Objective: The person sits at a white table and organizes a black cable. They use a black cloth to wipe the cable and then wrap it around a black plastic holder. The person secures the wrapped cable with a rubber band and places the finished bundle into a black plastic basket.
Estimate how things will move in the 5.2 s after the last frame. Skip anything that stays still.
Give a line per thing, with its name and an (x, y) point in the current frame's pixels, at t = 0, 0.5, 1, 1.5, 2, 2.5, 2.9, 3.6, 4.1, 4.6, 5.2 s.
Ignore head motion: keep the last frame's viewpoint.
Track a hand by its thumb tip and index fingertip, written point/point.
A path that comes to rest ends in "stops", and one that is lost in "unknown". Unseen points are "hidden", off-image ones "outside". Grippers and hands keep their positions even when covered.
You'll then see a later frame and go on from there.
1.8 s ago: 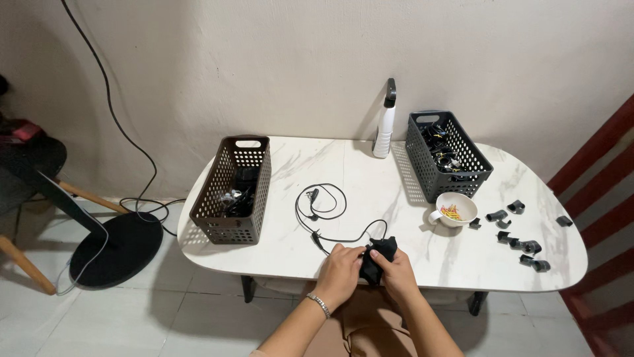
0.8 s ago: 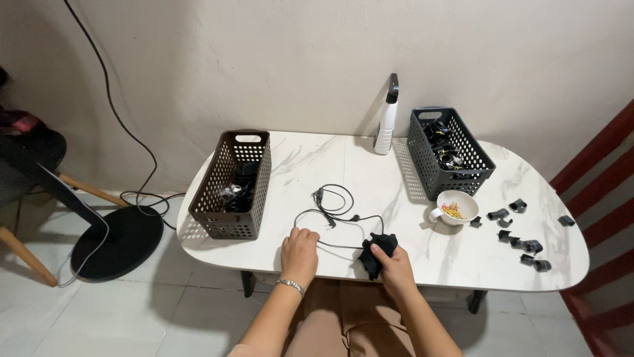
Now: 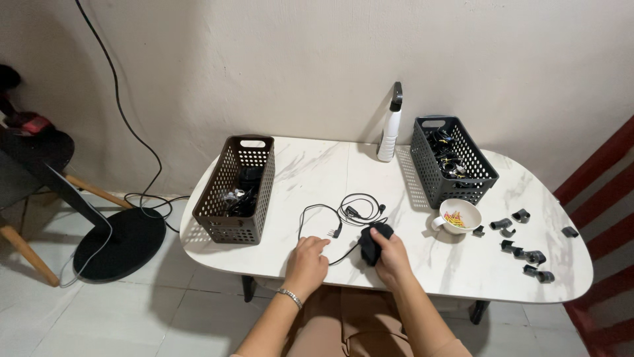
black earpiece cable: (339, 226) (336, 248) (337, 254) (330, 262) (335, 258) (324, 256) (335, 245) (332, 241) (343, 226) (337, 229) (338, 255)
black cloth: (374, 242) (388, 241) (385, 251) (385, 256) (390, 256) (385, 255) (387, 257) stops
left hand: (321, 254)/(328, 243) (324, 255)/(329, 248) (331, 258)/(335, 256) (361, 269)/(362, 265) (331, 256)/(334, 253) (362, 268)/(364, 261) (372, 241)/(364, 227) (370, 237)/(364, 229) (355, 232)/(352, 224) (363, 248)/(362, 238) (330, 256)/(336, 257)
right hand: (374, 229)/(371, 230) (387, 227)/(383, 229) (385, 239)/(383, 241) (383, 246)/(380, 246) (390, 245)/(387, 244) (383, 249)/(380, 247) (383, 250)/(379, 247) (383, 251)/(381, 248) (390, 247)/(387, 244) stops

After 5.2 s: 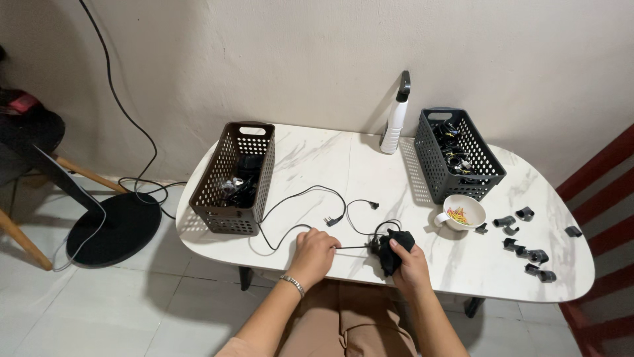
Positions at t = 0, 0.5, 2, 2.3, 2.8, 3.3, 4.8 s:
black earpiece cable: (340, 247) (336, 230) (345, 228) (339, 227) (333, 213) (346, 204) (341, 198)
black cloth: (393, 250) (393, 252) (386, 240) (368, 253) (363, 208) (382, 156) (364, 197)
left hand: (332, 248)/(338, 249) (367, 259)/(370, 236) (353, 272)/(357, 264) (350, 267)/(355, 261) (344, 243)/(348, 237) (330, 242)/(334, 237) (347, 235)/(348, 225)
right hand: (394, 241)/(391, 239) (395, 240)/(391, 240) (381, 230)/(375, 236) (363, 243)/(359, 248) (356, 203)/(354, 201) (378, 156)/(385, 154) (363, 196)/(363, 190)

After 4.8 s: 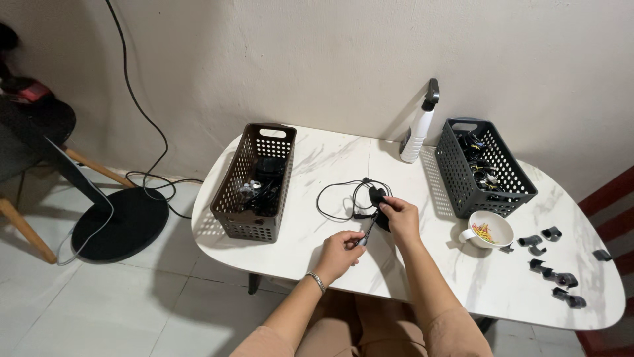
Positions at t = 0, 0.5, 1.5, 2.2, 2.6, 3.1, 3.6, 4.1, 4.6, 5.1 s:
black earpiece cable: (357, 208) (357, 212) (355, 216) (375, 220) (368, 217) (365, 211) (367, 207) (369, 215) (369, 219) (375, 223)
black cloth: (380, 208) (366, 228) (352, 213) (400, 181) (415, 199) (383, 221) (402, 217) (445, 257) (465, 306) (465, 306)
left hand: (363, 248)/(363, 237) (363, 249)/(364, 237) (366, 251)/(367, 240) (363, 253)/(366, 246) (361, 250)/(364, 242) (362, 251)/(364, 242) (358, 249)/(361, 243) (358, 248)/(360, 239) (374, 262)/(372, 248) (379, 251)/(383, 242)
right hand: (380, 207)/(379, 201) (378, 219)/(376, 211) (381, 210)/(379, 208) (420, 189)/(423, 188) (437, 208)/(432, 208) (377, 223)/(375, 220) (387, 215)/(383, 209) (428, 261)/(412, 243) (373, 244)/(373, 235) (393, 253)/(387, 250)

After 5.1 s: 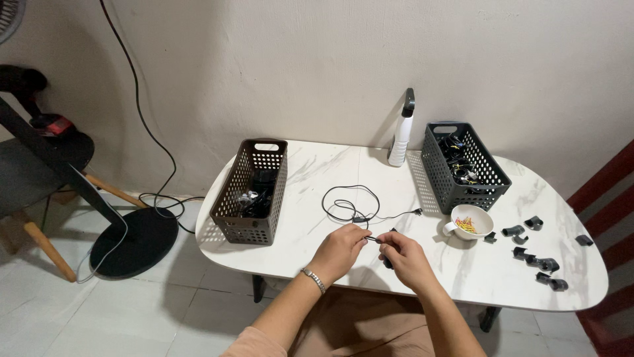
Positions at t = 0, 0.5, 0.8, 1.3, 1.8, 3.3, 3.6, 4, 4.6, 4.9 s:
black earpiece cable: (363, 218) (364, 225) (363, 224) (363, 221) (364, 223) (361, 229) (359, 238) (356, 229) (361, 231) (363, 228)
left hand: (366, 241)/(369, 233) (369, 248)/(367, 249) (358, 227)/(360, 232) (354, 227)/(358, 230) (358, 237)/(359, 233) (347, 233)/(348, 236) (354, 244)/(357, 235) (356, 255)/(382, 243) (364, 239)/(363, 245) (362, 226)/(365, 232)
right hand: (382, 245)/(378, 244) (387, 241)/(380, 235) (375, 247)/(370, 244) (366, 246)/(358, 235) (377, 235)/(376, 233) (382, 231)/(376, 228) (373, 248)/(367, 251) (371, 256)/(369, 262) (376, 233)/(368, 237) (373, 224)/(365, 217)

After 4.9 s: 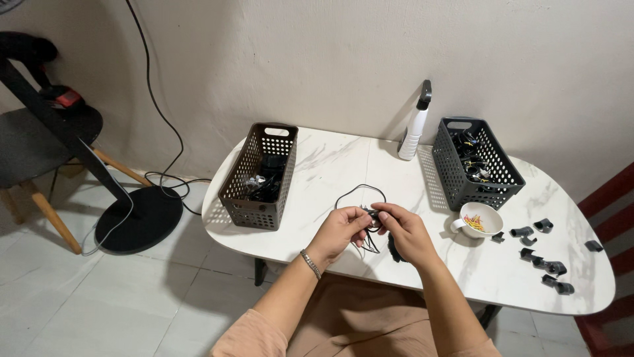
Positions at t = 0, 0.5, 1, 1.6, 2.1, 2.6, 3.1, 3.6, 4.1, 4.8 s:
black earpiece cable: (369, 218) (362, 211) (364, 217) (367, 225) (367, 223) (365, 225) (364, 223) (364, 221) (362, 219) (351, 204)
left hand: (368, 216)/(371, 222) (348, 210)/(353, 216) (349, 222)/(353, 226) (357, 237)/(352, 236) (361, 239)/(355, 240) (357, 236)/(351, 236) (357, 231)/(353, 231) (357, 229)/(360, 223) (351, 217)/(358, 226) (334, 203)/(340, 206)
right hand: (380, 215)/(372, 207) (370, 228)/(362, 224) (370, 223)/(363, 219) (378, 237)/(370, 228) (379, 230)/(371, 224) (371, 233)/(364, 220) (372, 227)/(372, 218) (374, 226)/(372, 216) (373, 225)/(371, 215) (347, 241)/(334, 253)

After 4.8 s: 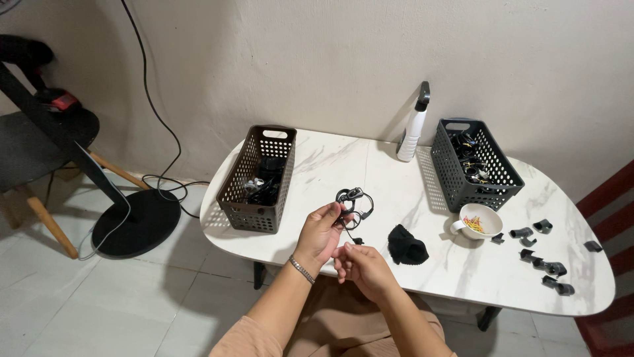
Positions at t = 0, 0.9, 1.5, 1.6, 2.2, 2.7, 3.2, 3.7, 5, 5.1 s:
black earpiece cable: (352, 207) (363, 214) (361, 217) (362, 217) (370, 216) (366, 224) (359, 223) (357, 211) stops
left hand: (334, 206)/(340, 208) (349, 225)/(355, 228) (347, 231)/(352, 232) (348, 231)/(353, 234) (360, 210)/(367, 200) (360, 232)/(363, 230) (363, 235)/(366, 234) (349, 212)/(359, 212) (354, 208)/(358, 208) (354, 209)/(358, 215)
right hand: (347, 244)/(334, 256) (363, 224)/(358, 225) (360, 228)/(352, 231) (360, 227)/(353, 231) (387, 218)/(386, 220) (384, 220)/(379, 217) (375, 206)/(367, 206) (371, 202)/(365, 197) (368, 213)/(363, 207) (369, 213)/(364, 206)

